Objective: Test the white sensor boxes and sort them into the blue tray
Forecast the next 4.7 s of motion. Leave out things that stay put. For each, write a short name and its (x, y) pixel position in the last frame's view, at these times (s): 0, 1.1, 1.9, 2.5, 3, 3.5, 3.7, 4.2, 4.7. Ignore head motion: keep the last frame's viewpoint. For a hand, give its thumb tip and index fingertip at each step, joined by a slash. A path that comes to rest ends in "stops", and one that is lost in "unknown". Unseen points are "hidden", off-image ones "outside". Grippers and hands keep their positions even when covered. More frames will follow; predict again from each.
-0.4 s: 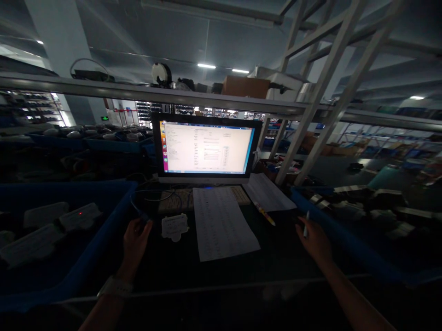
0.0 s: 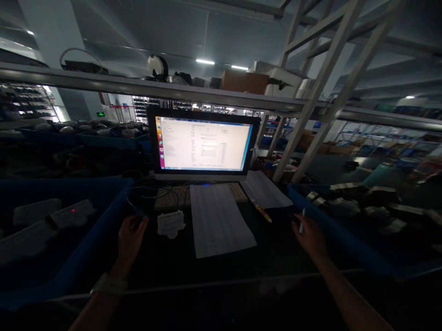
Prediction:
white pen: (302, 222) (298, 220) (272, 220) (239, 244) (258, 219) (244, 207) (246, 205) (243, 205) (249, 205)
long paper record sheet: (219, 221) (219, 221) (219, 221) (220, 248) (227, 263) stops
left hand: (148, 218)/(140, 218) (151, 218)/(141, 218) (149, 218)/(142, 219) (146, 219)/(141, 219) (148, 219)/(141, 220) (148, 218)/(141, 218) (147, 218)/(140, 218) (148, 217)/(140, 218) (145, 218)/(134, 211)
right hand: (292, 222)/(292, 215) (291, 221)/(289, 214) (266, 224)/(262, 213) (231, 254)/(227, 234) (254, 218)/(245, 213) (233, 204)/(234, 205) (235, 205)/(236, 209) (233, 208)/(235, 212) (238, 203)/(239, 209)

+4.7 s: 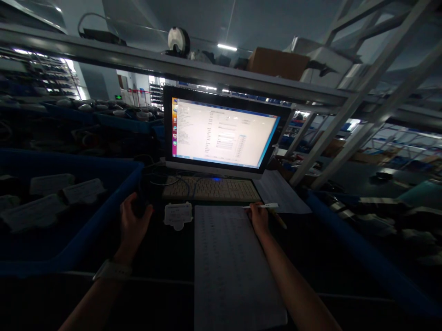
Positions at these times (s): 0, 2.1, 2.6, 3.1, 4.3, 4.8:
white pen: (262, 206) (369, 217) (346, 208) (319, 199) (225, 234) (249, 239)
white sensor box: hidden (355, 212) (346, 209) (302, 187) (175, 216) (176, 214)
right hand: (250, 202)/(249, 208) (361, 213)/(365, 205) (338, 205)/(351, 210) (303, 197)/(304, 187) (211, 234)/(214, 227) (241, 237)/(239, 228)

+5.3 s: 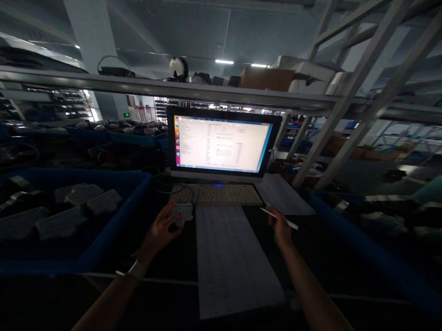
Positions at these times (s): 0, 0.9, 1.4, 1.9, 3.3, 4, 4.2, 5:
white pen: (280, 219) (282, 210) (280, 210) (274, 199) (278, 209) (266, 202) (273, 209) (265, 208)
right hand: (274, 209)/(267, 211) (299, 211)/(281, 205) (304, 212)/(277, 203) (303, 212)/(276, 203) (299, 211)/(282, 207) (302, 211)/(277, 203) (300, 211)/(276, 203) (297, 211)/(276, 204)

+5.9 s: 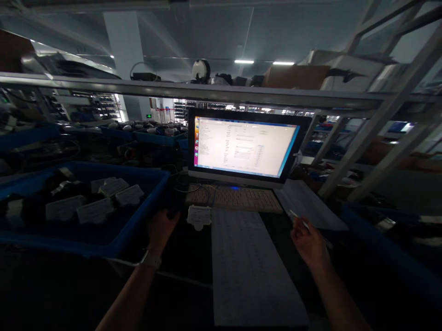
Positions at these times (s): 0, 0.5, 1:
white pen: (309, 229) (309, 228) (365, 245)
blue test cable: (170, 202) (193, 188) (195, 193)
left hand: (179, 212)/(173, 217) (191, 208)/(188, 202) (194, 210)/(192, 206)
right hand: (305, 223)/(303, 219) (303, 222)/(301, 219) (355, 231)/(344, 225)

